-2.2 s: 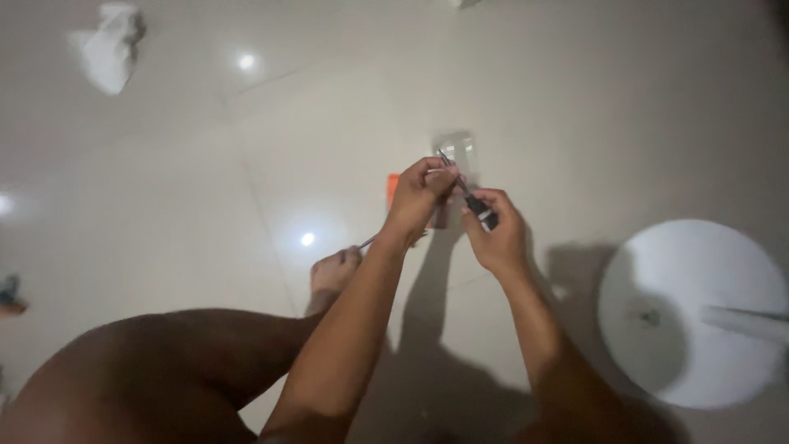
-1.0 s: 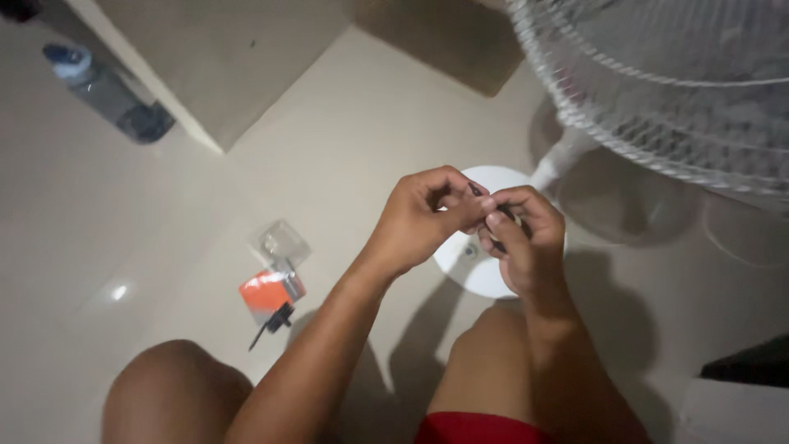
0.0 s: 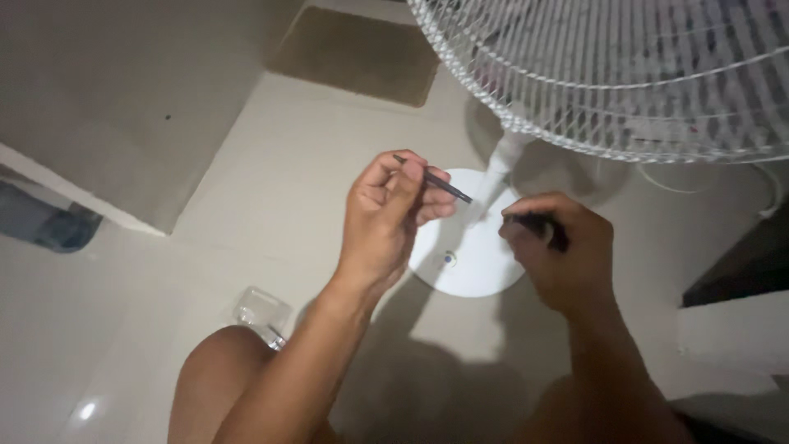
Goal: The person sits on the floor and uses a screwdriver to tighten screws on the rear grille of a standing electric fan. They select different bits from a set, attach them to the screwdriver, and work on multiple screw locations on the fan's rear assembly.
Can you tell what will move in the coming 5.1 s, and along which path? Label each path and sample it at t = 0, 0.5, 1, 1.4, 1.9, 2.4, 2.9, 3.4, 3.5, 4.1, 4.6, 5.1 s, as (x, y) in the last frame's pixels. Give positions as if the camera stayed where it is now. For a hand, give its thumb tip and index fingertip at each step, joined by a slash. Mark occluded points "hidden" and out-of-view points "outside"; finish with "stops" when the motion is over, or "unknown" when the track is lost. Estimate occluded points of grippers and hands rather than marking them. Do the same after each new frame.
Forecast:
black stubby screwdriver handle: (540, 227) (488, 231) (353, 264) (343, 264) (362, 273) (342, 306) (325, 333) (334, 338) (334, 344) (338, 341) (335, 333) (359, 326)
dark screwdriver bit: (438, 183) (386, 204) (333, 292) (306, 336) (283, 374) (289, 375) (280, 378) (275, 377) (275, 379) (277, 376) (278, 383) (278, 383)
black bit holder with bits: (276, 385) (276, 385) (276, 385) (276, 385) (276, 385) (276, 385) (281, 361) (283, 360) (285, 362) (296, 357) (295, 353) (319, 339)
left hand: (410, 166)/(422, 165) (369, 189)/(382, 183) (295, 426)/(292, 425) (314, 400)/(309, 407) (283, 384)/(277, 383) (305, 379)/(287, 371) (305, 380)/(287, 371) (301, 378)/(293, 376) (300, 379)/(292, 376) (307, 373)/(288, 366) (323, 353)/(302, 350) (332, 347)/(332, 347)
right hand: (506, 227)/(509, 212) (462, 235)/(460, 221) (334, 265)/(335, 270) (325, 274)/(325, 275) (343, 281)/(347, 286) (321, 335)/(325, 336) (313, 342)/(318, 341) (324, 350)/(326, 343) (326, 353)/(326, 343) (328, 352)/(334, 340) (330, 342)/(329, 344) (345, 319)/(348, 317)

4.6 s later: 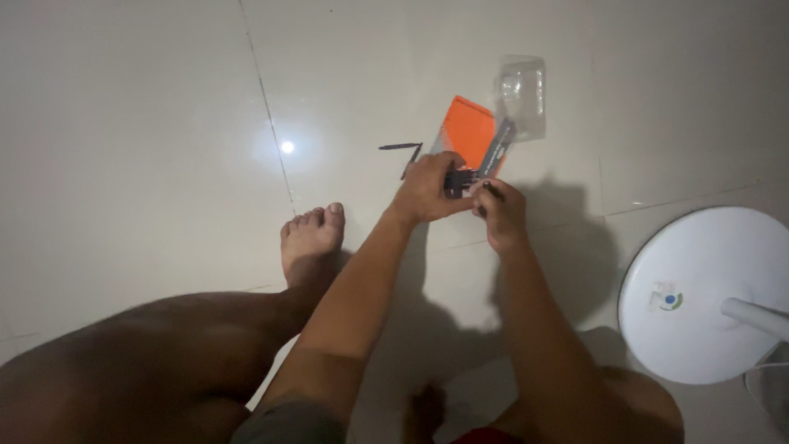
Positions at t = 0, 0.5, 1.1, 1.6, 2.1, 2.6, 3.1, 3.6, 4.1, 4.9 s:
black stubby screwdriver handle: (492, 192) (511, 210) (579, 216) (728, 365) outside outside outside outside outside outside
dark screwdriver bit: hidden (498, 191) (540, 214) (701, 402) outside outside outside outside outside outside
black bit holder with bits: (461, 181) (481, 187) (428, 220) hidden hidden hidden hidden hidden hidden hidden
left hand: (471, 203)/(458, 172) (476, 199)/(474, 196) (520, 224)/(520, 211) (673, 395)/(652, 371) outside outside outside outside outside outside
right hand: (478, 192)/(476, 192) (511, 189)/(514, 191) (564, 203)/(564, 197) (686, 350)/(693, 337) outside outside outside outside outside outside

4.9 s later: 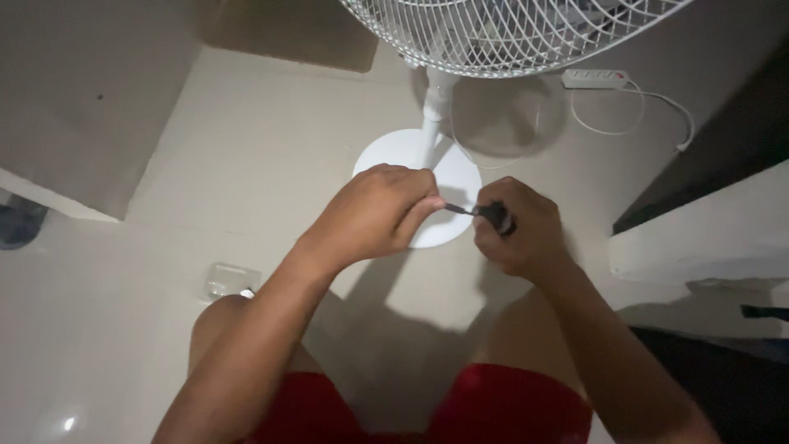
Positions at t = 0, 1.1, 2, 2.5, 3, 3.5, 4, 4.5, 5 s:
black stubby screwdriver handle: (498, 217) (491, 226) (472, 229) (477, 206) (491, 126) (472, 116) (485, 110) (492, 109) (492, 115)
dark screwdriver bit: (456, 208) (460, 221) hidden hidden (448, 105) (430, 90) (443, 81) (453, 86) (453, 95)
left hand: (443, 203)/(426, 203) (454, 216)/(437, 217) (446, 233)/(432, 231) (436, 202)/(438, 201) (399, 89)/(408, 76) (407, 74)/(415, 71) (415, 69)/(422, 71) (422, 76)/(425, 76) (426, 80)/(438, 82)
right hand: (481, 222)/(487, 205) (470, 232)/(468, 219) (449, 238)/(456, 222) (446, 212)/(453, 194) (483, 136)/(492, 111) (466, 116)/(472, 99) (472, 115)/(489, 92) (469, 116)/(512, 89) (477, 118)/(495, 97)

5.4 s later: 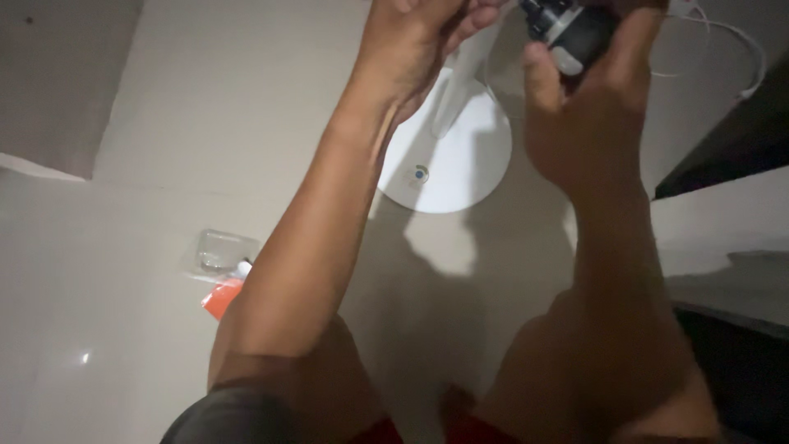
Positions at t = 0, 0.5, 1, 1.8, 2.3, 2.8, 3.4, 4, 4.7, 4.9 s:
black stubby screwdriver handle: (572, 35) (571, 26) (589, 25) (568, 39) (576, 34) (589, 33) (580, 36) (583, 25) (586, 19) (575, 20)
left hand: outside outside outside outside/(491, 6) outside/(492, 7) outside/(493, 5) outside/(495, 2) outside outside outside
right hand: (548, 63)/(611, 6) (552, 65)/(616, 1) (564, 20)/(570, 8) (530, 58)/(607, 4) (549, 64)/(607, 8) (558, 29)/outside (545, 57)/(601, 10) (558, 35)/outside (560, 24)/outside (552, 32)/outside

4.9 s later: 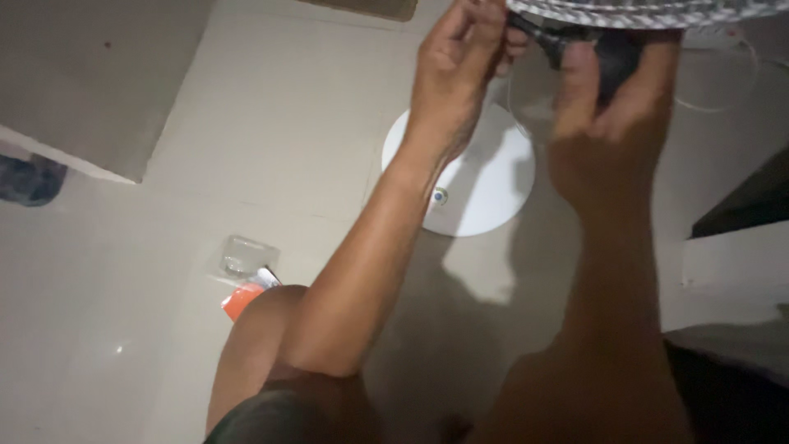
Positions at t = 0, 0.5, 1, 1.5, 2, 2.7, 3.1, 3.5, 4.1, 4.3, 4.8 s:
black stubby screwdriver handle: (602, 57) (612, 64) (626, 47) (639, 54) (632, 54) (621, 69) (616, 62) (638, 59) (647, 66) (645, 60) (634, 63)
dark screwdriver bit: (523, 25) (539, 21) (567, 19) (565, 20) (554, 20) (543, 34) (538, 26) (554, 26) (561, 28) (558, 28) (550, 24)
left hand: (493, 14)/(509, 27) (506, 4)/(520, 27) (520, 7)/(537, 31) (530, 3)/(545, 29) (524, 6)/(542, 30) (493, 15)/(531, 32) (492, 11)/(528, 26) (498, 18)/(532, 29) (511, 21)/(544, 33) (514, 21)/(548, 30) (511, 13)/(545, 25)
right hand: (579, 68)/(630, 11) (578, 85)/(664, 24) (642, 76)/(705, 28) (593, 83)/(660, 26) (593, 64)/(642, 17) (590, 79)/(629, 45) (580, 92)/(651, 23) (618, 93)/(714, 22) (596, 93)/(686, 22) (609, 73)/(663, 27) (587, 80)/(628, 34)

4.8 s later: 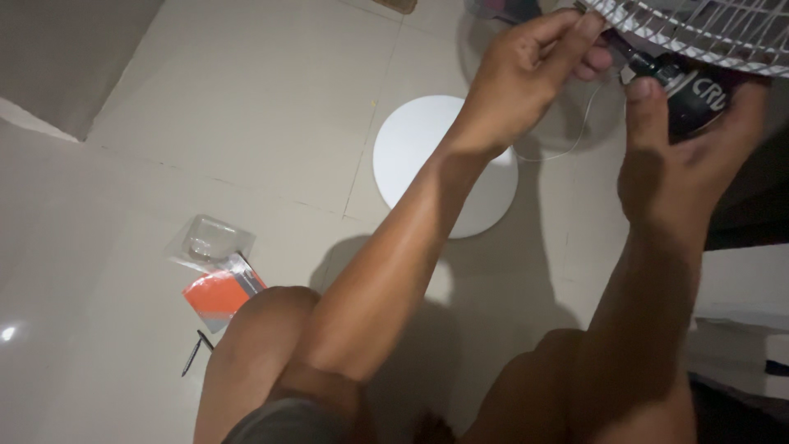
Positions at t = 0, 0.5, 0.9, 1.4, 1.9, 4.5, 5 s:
black stubby screwdriver handle: (690, 95) (678, 98) (693, 94) (678, 97) (680, 97) (667, 86) (664, 72)
right hand: (642, 103)/(689, 67) (636, 112)/(724, 54) (659, 78)/(685, 58) (640, 106)/(696, 58) (638, 97)/(703, 54) (685, 86)/(677, 72) (657, 61)/(656, 52)

